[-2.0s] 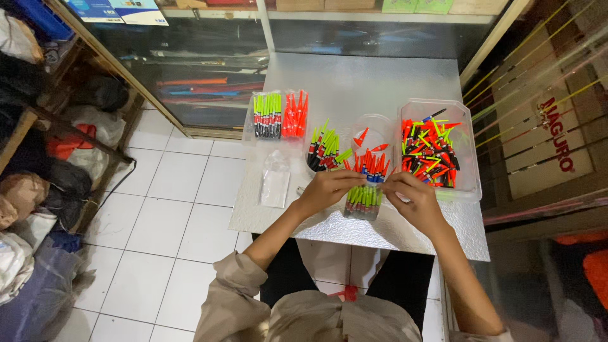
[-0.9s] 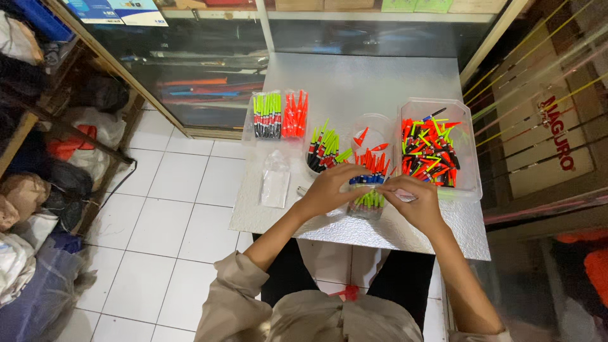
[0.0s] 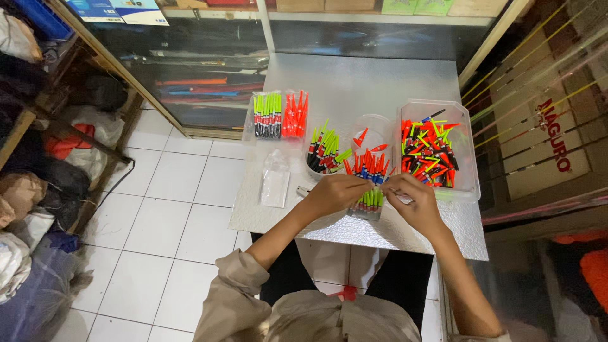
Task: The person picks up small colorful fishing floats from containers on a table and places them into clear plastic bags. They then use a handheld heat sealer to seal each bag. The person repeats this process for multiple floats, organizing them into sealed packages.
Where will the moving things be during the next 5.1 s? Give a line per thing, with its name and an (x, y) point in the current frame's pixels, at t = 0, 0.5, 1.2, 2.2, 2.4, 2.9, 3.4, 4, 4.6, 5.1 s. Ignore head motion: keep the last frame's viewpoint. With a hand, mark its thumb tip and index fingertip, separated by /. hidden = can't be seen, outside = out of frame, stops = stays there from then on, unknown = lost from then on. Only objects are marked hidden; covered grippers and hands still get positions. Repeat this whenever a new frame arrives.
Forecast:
clear bag of green-tipped floats: (368, 202) (368, 206) (315, 203) (311, 205) (341, 206) (356, 204) stops
metal stapler-like sealer: (303, 192) (303, 192) hidden (360, 186) (383, 187) (384, 188) (382, 186) (382, 186) (376, 185) (375, 184)
left hand: (365, 190)/(372, 187) (374, 194)/(378, 188) (314, 189)/(318, 187) (309, 194)/(313, 193) (338, 197)/(341, 196) (352, 195)/(358, 193) (353, 194)/(359, 191) (354, 195)/(359, 193) (354, 196)/(362, 192) (349, 198)/(352, 189)
right hand: (385, 191)/(381, 189) (385, 193)/(382, 189) (347, 190)/(345, 185) (363, 196)/(367, 186) (378, 191)/(383, 174) (381, 198)/(386, 181) (378, 196)/(384, 180) (382, 191)/(389, 182) (372, 193)/(379, 180) (375, 191)/(382, 182)

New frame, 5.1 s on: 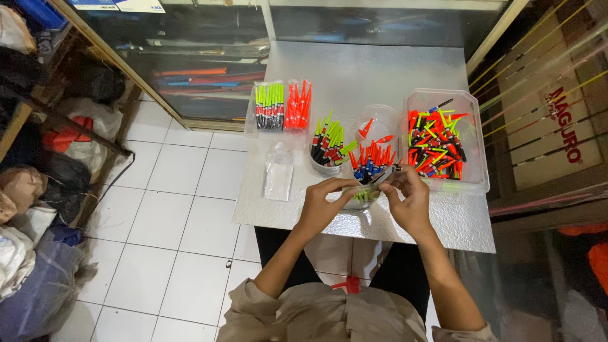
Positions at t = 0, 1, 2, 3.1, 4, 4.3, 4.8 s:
clear bag of green-tipped floats: (362, 198) (362, 200) (355, 199) (355, 198) (320, 191) (298, 189) (283, 165)
metal stapler-like sealer: (382, 177) (376, 179) (365, 177) (367, 177) (358, 207) (327, 189) (342, 197)
left hand: (356, 191)/(358, 182) (357, 191)/(357, 180) (349, 190)/(341, 170) (350, 190)/(348, 174) (313, 187)/(309, 180) (281, 187)/(280, 183) (276, 170)/(270, 149)
right hand: (382, 183)/(389, 174) (374, 184)/(380, 174) (361, 185)/(367, 173) (362, 181)/(368, 172) (353, 213)/(353, 195) (330, 198)/(328, 193) (276, 174)/(278, 149)

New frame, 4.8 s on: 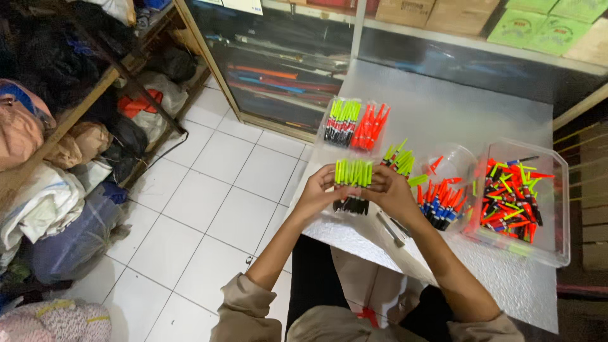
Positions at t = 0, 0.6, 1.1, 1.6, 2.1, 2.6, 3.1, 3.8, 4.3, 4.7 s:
clear bag of green-tipped floats: (352, 185) (348, 123) (341, 130) stops
stack of empty clear bags: (338, 193) (338, 193) (338, 193) (338, 193) (338, 193) (338, 193) (344, 197) (352, 205) (364, 203) (367, 212)
cup of red and blue floats: (441, 206) (441, 206) (441, 206) (441, 206) (441, 206) (450, 219) (458, 217) stops
left hand: (354, 191)/(347, 167) (346, 129)/(340, 120) (340, 133)/(333, 106) (342, 143)/(331, 127) (421, 247)/(423, 235) (434, 244)/(436, 222) (363, 209)/(358, 195) (350, 209)/(349, 196) (374, 203)/(381, 186) (375, 196)/(380, 198)
right hand: (352, 194)/(357, 170) (354, 123)/(357, 113) (349, 135)/(356, 134) (406, 148)/(407, 146) (470, 247)/(472, 239) (443, 245)/(444, 239) (464, 250)/(466, 238) (388, 192)/(397, 179) (380, 191)/(376, 187) (396, 191)/(394, 187)

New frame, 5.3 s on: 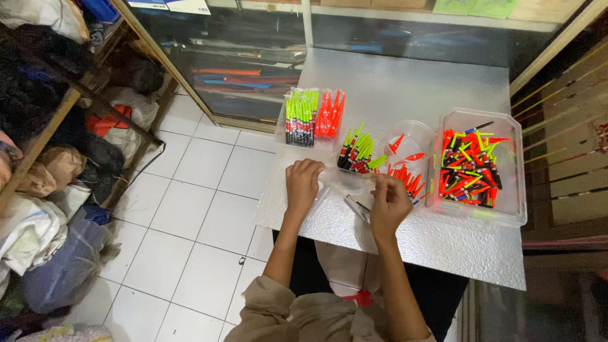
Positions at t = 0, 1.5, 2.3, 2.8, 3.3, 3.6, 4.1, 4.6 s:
single clear plastic bag: (346, 182) (394, 201) (395, 204) (394, 203) (396, 202) (397, 199) (398, 199) (391, 202)
left hand: (321, 169)/(325, 170) (393, 195)/(393, 198) (399, 196)/(397, 190) (390, 195)/(394, 190) (385, 197)/(388, 193) (383, 193)/(387, 192) (384, 198)/(384, 192) (383, 200)/(378, 191)
right hand: (382, 173)/(377, 180) (400, 192)/(400, 192) (392, 198)/(397, 193) (393, 202)/(398, 198) (409, 200)/(411, 196) (417, 200)/(419, 191) (399, 203)/(406, 192) (406, 205)/(403, 200)

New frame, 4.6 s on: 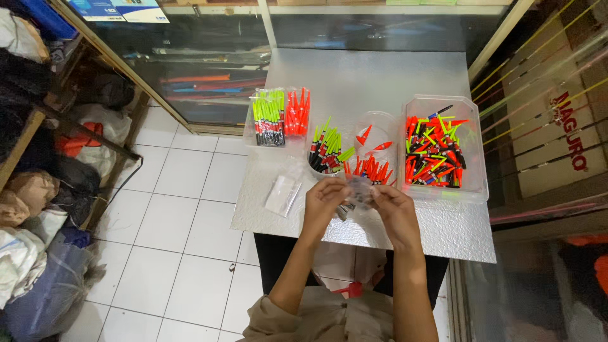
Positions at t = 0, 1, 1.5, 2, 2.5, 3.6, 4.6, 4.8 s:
left hand: (350, 190)/(345, 181) (358, 197)/(351, 169) (344, 185)/(342, 172) (341, 186)/(334, 178) (347, 194)/(358, 184) (353, 197)/(353, 182) (348, 191)/(349, 188) (346, 190)/(345, 188)
right hand: (374, 193)/(371, 188) (356, 198)/(375, 184) (367, 192)/(365, 187) (373, 187)/(377, 181) (371, 187)/(379, 192) (375, 197)/(371, 194) (372, 194)/(367, 181) (376, 191)/(369, 181)

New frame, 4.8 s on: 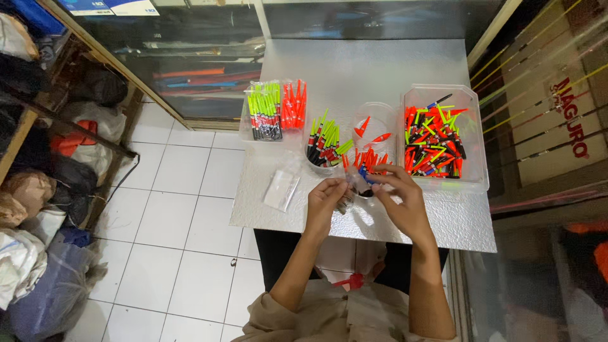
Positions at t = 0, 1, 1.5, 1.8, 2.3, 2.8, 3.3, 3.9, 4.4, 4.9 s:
single clear plastic bag: (353, 182) (330, 186) (324, 187) (324, 187) (316, 188) (320, 185) (341, 189) (344, 190) (344, 192) (350, 196)
red and blue fishing float: hidden hidden hidden hidden hidden hidden (364, 167) (361, 173) (358, 178) (360, 186)
left hand: (344, 184)/(343, 182) (327, 191)/(329, 186) (321, 194)/(324, 187) (320, 195)/(324, 188) (313, 195)/(316, 187) (317, 195)/(319, 188) (338, 196)/(333, 188) (346, 198)/(341, 186) (347, 197)/(338, 185) (354, 212)/(351, 181)
right hand: (374, 185)/(366, 174) (394, 181)/(391, 171) (389, 175)/(381, 174) (377, 163)/(372, 158) (352, 161)/(345, 155) (360, 160)/(358, 155) (381, 157)/(386, 150) (375, 161)/(380, 156) (366, 171)/(369, 165) (375, 175)/(371, 172)

